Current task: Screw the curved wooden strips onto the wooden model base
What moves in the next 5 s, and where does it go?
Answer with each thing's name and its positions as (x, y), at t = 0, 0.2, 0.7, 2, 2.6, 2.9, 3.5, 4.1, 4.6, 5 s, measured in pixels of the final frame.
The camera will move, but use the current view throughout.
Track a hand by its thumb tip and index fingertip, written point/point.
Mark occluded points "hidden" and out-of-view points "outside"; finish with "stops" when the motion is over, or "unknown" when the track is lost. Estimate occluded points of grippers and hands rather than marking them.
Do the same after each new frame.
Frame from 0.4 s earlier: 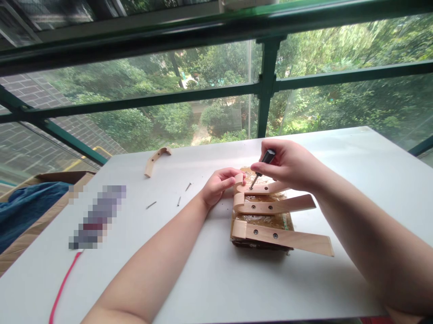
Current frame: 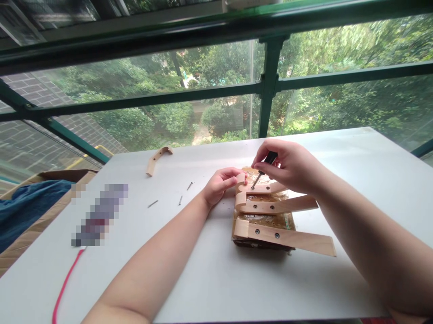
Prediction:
right hand: (259, 167)/(259, 166) (272, 172)/(257, 168) (268, 166)/(264, 166) (255, 168)/(273, 168) (253, 169)/(260, 169) (257, 170)/(252, 159) (272, 173)/(261, 166) (263, 171)/(268, 169) (260, 170)/(272, 169) (260, 170)/(271, 169)

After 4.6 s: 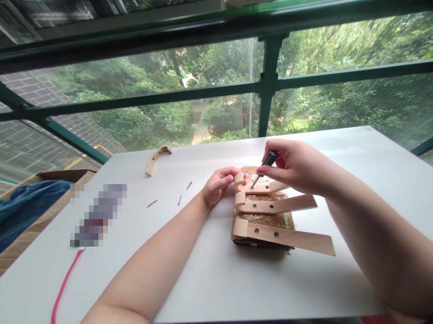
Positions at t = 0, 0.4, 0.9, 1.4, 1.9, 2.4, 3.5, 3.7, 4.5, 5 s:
right hand: (259, 170)/(271, 168) (259, 170)/(271, 168) (259, 170)/(271, 168) (259, 171)/(271, 168) (259, 168)/(266, 165) (269, 169)/(262, 165) (261, 170)/(267, 170) (259, 169)/(270, 169) (260, 173)/(259, 168) (272, 169)/(263, 165)

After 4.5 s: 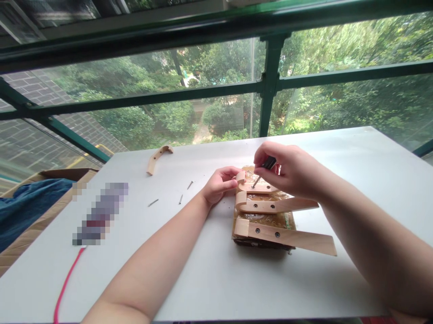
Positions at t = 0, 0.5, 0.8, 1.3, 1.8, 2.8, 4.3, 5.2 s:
right hand: (262, 173)/(260, 168) (274, 169)/(264, 165) (265, 172)/(268, 170) (259, 168)/(274, 166) (262, 169)/(267, 167) (268, 170)/(272, 168) (262, 170)/(255, 159) (271, 167)/(271, 168)

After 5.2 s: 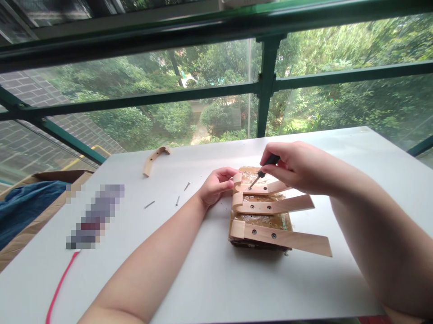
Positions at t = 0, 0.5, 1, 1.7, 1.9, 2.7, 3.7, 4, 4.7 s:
right hand: (267, 168)/(267, 169) (265, 171)/(269, 172) (262, 167)/(270, 171) (269, 172)/(264, 167) (273, 168)/(267, 167) (260, 163)/(270, 174) (269, 171)/(256, 168) (269, 172)/(257, 170) (255, 176)/(262, 177)

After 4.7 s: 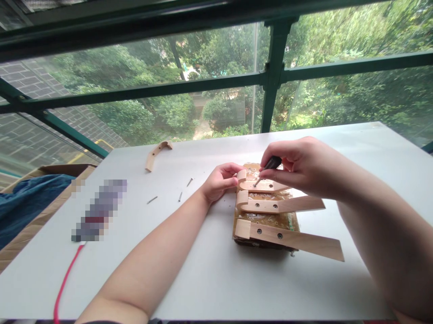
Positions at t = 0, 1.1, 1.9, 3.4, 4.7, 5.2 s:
right hand: (262, 173)/(270, 175) (276, 167)/(266, 165) (267, 166)/(277, 169) (269, 170)/(269, 169) (262, 171)/(264, 173) (278, 166)/(265, 167)

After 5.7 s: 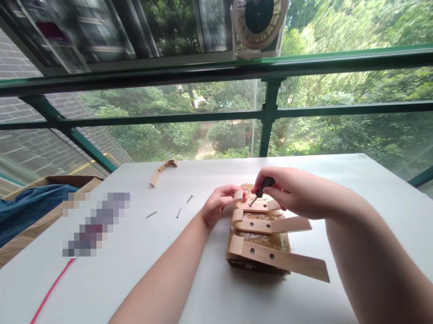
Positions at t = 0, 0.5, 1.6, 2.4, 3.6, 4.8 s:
left hand: (234, 201)/(244, 195) (238, 209)/(241, 201) (249, 213)/(247, 201) stops
right hand: (268, 189)/(260, 193) (270, 191)/(261, 194) (267, 188)/(261, 190) (261, 187)/(264, 190) (264, 177)/(277, 189) (261, 177)/(288, 197)

